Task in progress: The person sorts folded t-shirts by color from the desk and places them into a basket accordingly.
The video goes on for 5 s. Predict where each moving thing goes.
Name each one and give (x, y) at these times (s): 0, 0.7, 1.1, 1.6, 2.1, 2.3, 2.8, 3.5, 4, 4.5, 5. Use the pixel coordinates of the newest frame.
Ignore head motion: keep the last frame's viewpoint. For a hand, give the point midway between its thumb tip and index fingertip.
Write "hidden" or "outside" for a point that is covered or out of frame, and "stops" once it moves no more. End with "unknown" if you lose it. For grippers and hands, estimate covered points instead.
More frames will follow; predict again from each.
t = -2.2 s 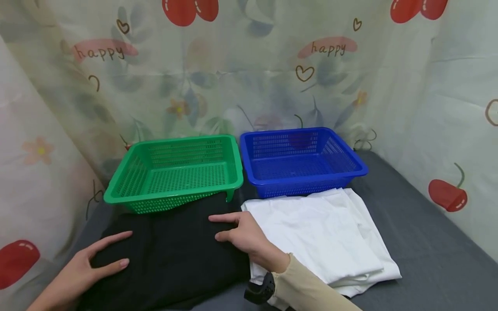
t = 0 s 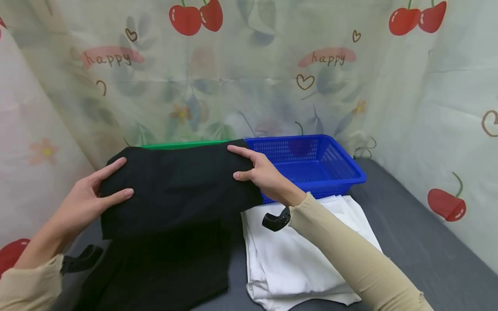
folded black t-shirt: (179, 186) (181, 162) (179, 171) (182, 180) stops
folded black t-shirt: (162, 271) (162, 271) (162, 271) (162, 271) (162, 271) (162, 271) (162, 271) (162, 271) (160, 262) (162, 259) (164, 257)
left hand: (134, 172) (146, 147) (148, 157) (152, 163) (141, 200) (132, 213) (112, 230) (128, 235) (136, 241) (134, 236) (132, 234)
right hand: (230, 160) (226, 148) (222, 157) (219, 160) (217, 196) (214, 209) (213, 219) (211, 221) (207, 235) (211, 236) (213, 235)

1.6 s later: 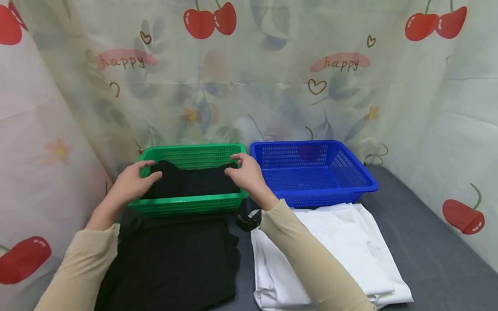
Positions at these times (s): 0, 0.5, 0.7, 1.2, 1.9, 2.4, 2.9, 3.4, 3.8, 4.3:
left hand: (162, 165) (151, 201) (142, 214) (122, 231) (136, 236) (144, 242) (142, 237) (140, 235) (139, 233) (139, 231)
right hand: (229, 163) (226, 199) (223, 213) (221, 223) (220, 224) (215, 238) (219, 239) (221, 238) (222, 237) (223, 234)

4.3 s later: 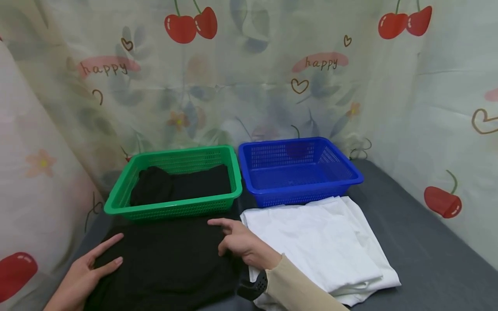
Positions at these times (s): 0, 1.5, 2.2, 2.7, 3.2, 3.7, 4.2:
folded black t-shirt: (165, 263) (173, 220) (186, 178) (187, 170) (185, 163) (183, 184) (183, 184)
left hand: (129, 239) (137, 199) (152, 161) (158, 156) (157, 148) (151, 163) (215, 207)
right hand: (216, 236) (229, 188) (232, 152) (230, 151) (227, 148) (225, 160) (278, 185)

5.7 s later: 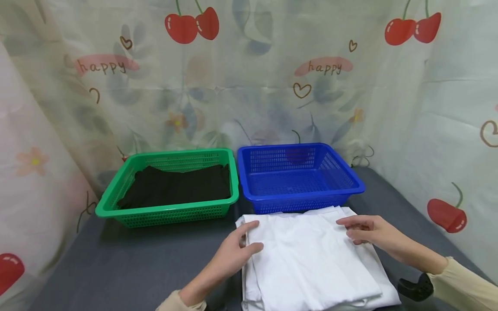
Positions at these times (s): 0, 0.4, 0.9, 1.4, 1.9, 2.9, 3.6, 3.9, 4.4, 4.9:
left hand: (262, 229) (270, 246) (264, 240) (260, 238) (268, 240) (259, 233) (264, 233) (268, 245) stops
right hand: (339, 224) (336, 227) (333, 230) (338, 226) (337, 224) (329, 224) (328, 223) (324, 233) (324, 237) (321, 239)

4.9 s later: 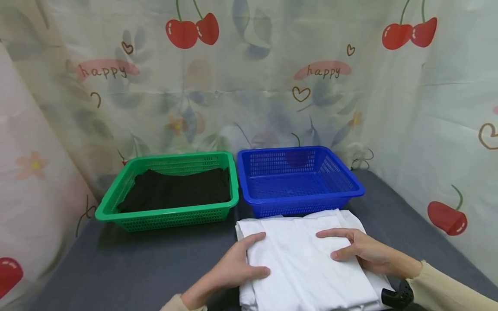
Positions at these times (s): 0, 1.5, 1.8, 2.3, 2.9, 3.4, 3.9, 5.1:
folded white t-shirt: (305, 261) (310, 238) (305, 223) (300, 177) (294, 164) (291, 184) stops
left hand: (268, 247) (263, 218) (260, 203) (258, 164) (259, 153) (262, 163) (261, 199) (256, 239)
right hand: (321, 242) (332, 207) (330, 194) (327, 156) (319, 147) (325, 159) (338, 181) (338, 225)

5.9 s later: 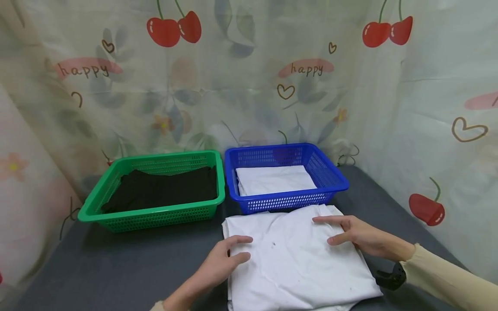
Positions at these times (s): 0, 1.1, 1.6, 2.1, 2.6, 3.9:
left hand: (252, 243) (250, 248) (250, 248) (244, 231) (258, 251) (263, 234)
right hand: (318, 227) (325, 231) (328, 230) (332, 226) (331, 227) (326, 224)

